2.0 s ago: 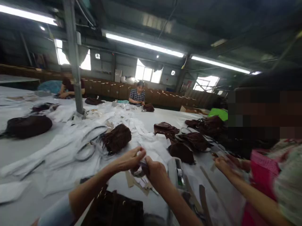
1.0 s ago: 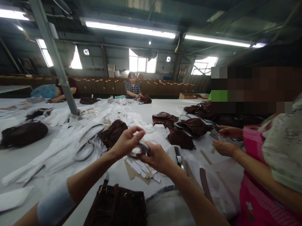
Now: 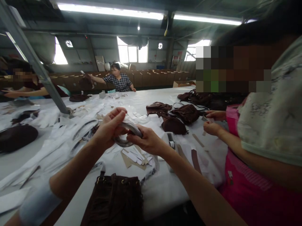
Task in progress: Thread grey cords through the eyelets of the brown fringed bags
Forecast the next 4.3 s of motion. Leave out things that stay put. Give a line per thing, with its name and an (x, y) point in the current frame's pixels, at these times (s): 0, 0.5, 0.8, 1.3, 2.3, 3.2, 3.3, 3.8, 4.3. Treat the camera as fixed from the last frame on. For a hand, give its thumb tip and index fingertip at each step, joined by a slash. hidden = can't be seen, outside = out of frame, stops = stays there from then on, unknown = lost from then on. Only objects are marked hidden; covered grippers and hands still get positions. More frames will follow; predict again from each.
coiled grey plastic-wrapped strap: (126, 134) (122, 138) (121, 152) (123, 157) (100, 149) (95, 152) (97, 152) (102, 149) (114, 153)
left hand: (127, 112)/(129, 113) (121, 116)/(121, 121) (132, 144)/(131, 141) (129, 151)/(130, 148) (97, 132)/(97, 135) (93, 135)/(93, 139) (95, 135)/(95, 138) (102, 132)/(103, 135) (106, 135)/(110, 137)
right hand: (129, 136)/(130, 136) (123, 141)/(128, 142) (123, 157)/(128, 155) (125, 158)/(130, 158) (131, 172)/(130, 171) (135, 169)/(133, 160) (134, 158)/(132, 151) (107, 147)/(115, 147) (115, 151)/(118, 155)

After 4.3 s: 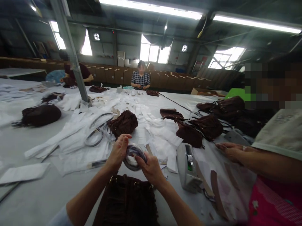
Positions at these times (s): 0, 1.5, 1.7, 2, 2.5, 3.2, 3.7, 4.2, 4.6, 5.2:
coiled grey plastic-wrapped strap: (134, 157) (126, 167) (117, 167) (107, 172) (118, 157) (128, 187) (124, 195) (121, 183) (113, 174) (118, 156)
left hand: (130, 137)/(131, 138) (115, 150)/(122, 152) (112, 146)/(115, 151) (104, 147)/(106, 150) (106, 140)/(109, 150) (129, 172)/(130, 166) (125, 186)/(126, 191) (120, 171)/(116, 177) (112, 164)/(109, 169) (113, 149)/(109, 152)
right hand: (135, 156)/(136, 159) (129, 169)/(127, 165) (128, 172)/(128, 166) (138, 167)/(135, 161) (129, 160)/(128, 164) (127, 187)/(130, 181) (129, 190)/(134, 189) (136, 167)/(134, 163) (134, 162)/(136, 162) (150, 176)/(150, 184)

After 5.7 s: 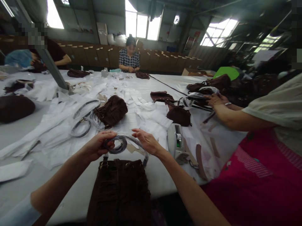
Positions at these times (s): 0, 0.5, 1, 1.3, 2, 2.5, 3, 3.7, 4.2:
coiled grey plastic-wrapped strap: (118, 144) (124, 140) (127, 148) (127, 148) (124, 143) (116, 137) (109, 152) (108, 157) (112, 169)
left hand: (117, 134)/(112, 138) (117, 131)/(114, 139) (125, 138)/(128, 141) (129, 139)/(128, 148) (124, 133)/(118, 136) (114, 128)/(107, 133) (110, 141)/(103, 143) (110, 147)/(104, 151) (110, 158)/(105, 165)
right hand: (137, 136)/(133, 137) (127, 137)/(130, 142) (125, 147)/(128, 140) (124, 147)/(129, 141) (142, 140)/(139, 150) (138, 159)/(136, 154) unknown

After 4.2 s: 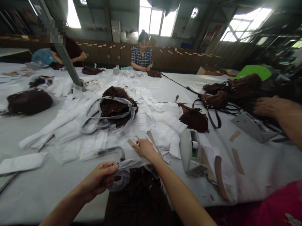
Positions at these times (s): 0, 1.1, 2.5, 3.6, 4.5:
coiled grey plastic-wrapped strap: (119, 177) (153, 165) (147, 168) (140, 181) (145, 183)
white and tan cardboard strip: (134, 146) hidden (146, 180) (146, 178) (146, 184)
left hand: (118, 165)/(112, 171) (149, 164)/(148, 169) (145, 173)/(145, 167) (146, 168)/(144, 178) (152, 191)/(147, 189)

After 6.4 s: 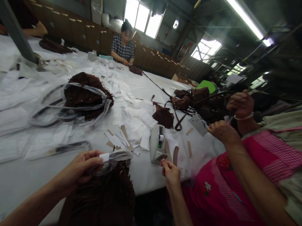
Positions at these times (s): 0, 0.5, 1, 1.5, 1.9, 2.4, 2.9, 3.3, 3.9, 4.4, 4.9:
coiled grey plastic-wrapped strap: (111, 161) (119, 162) (121, 165) (119, 168) (110, 170) (119, 170) (113, 168) (120, 168) (116, 163) (104, 141) (104, 144)
white and tan cardboard strip: (105, 158) (118, 162) (119, 169) (115, 170) (107, 160) (115, 163) (108, 158) (115, 159) (115, 153) (103, 134) hidden
left hand: (105, 158)/(105, 160) (118, 164)/(120, 162) (114, 178)/(120, 169) (114, 173)/(117, 173) (105, 161)/(105, 166) (118, 167)/(115, 165) (111, 159)/(113, 161) (116, 163)/(119, 160) (118, 156)/(121, 160) (106, 134)/(109, 132) (102, 139)/(104, 134)
right hand: (162, 158)/(160, 164) (126, 168)/(124, 174) (119, 172)/(120, 185) (117, 173)/(115, 184) (124, 170)/(134, 156) (117, 166)/(118, 162) (110, 178)/(114, 165) (121, 167)/(126, 160) (139, 158)/(141, 151) (140, 147)/(144, 138) (136, 154)/(135, 152)

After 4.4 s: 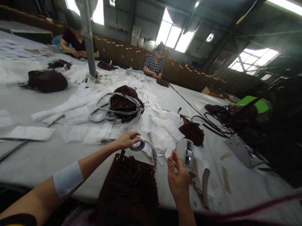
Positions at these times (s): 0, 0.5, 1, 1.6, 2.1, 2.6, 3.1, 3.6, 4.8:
coiled grey plastic-wrapped strap: (137, 144) (134, 146) (136, 147) (132, 151) (130, 148) (137, 148) (140, 168) (141, 161) (123, 143)
brown fringed bag: (128, 190) (128, 190) (128, 190) (128, 190) (128, 190) (123, 187) (124, 196) (126, 194) (130, 184)
white and tan cardboard strip: (137, 137) hidden hidden hidden hidden hidden (135, 175) hidden hidden
left hand: (140, 138)/(141, 137) (132, 142)/(134, 138) (133, 153)/(132, 150) (131, 145)/(124, 150) (132, 145)/(130, 147) (140, 143)/(138, 146) (137, 158)/(139, 157) (146, 158)/(140, 161) (124, 134)/(127, 145)
right hand: (171, 157)/(173, 150) (163, 164)/(160, 162) (157, 157)/(153, 162) (161, 151)/(156, 153) (151, 159)/(150, 157) (134, 184)/(138, 192) (143, 181)/(142, 186) (147, 168)/(151, 159) (126, 142)/(125, 147)

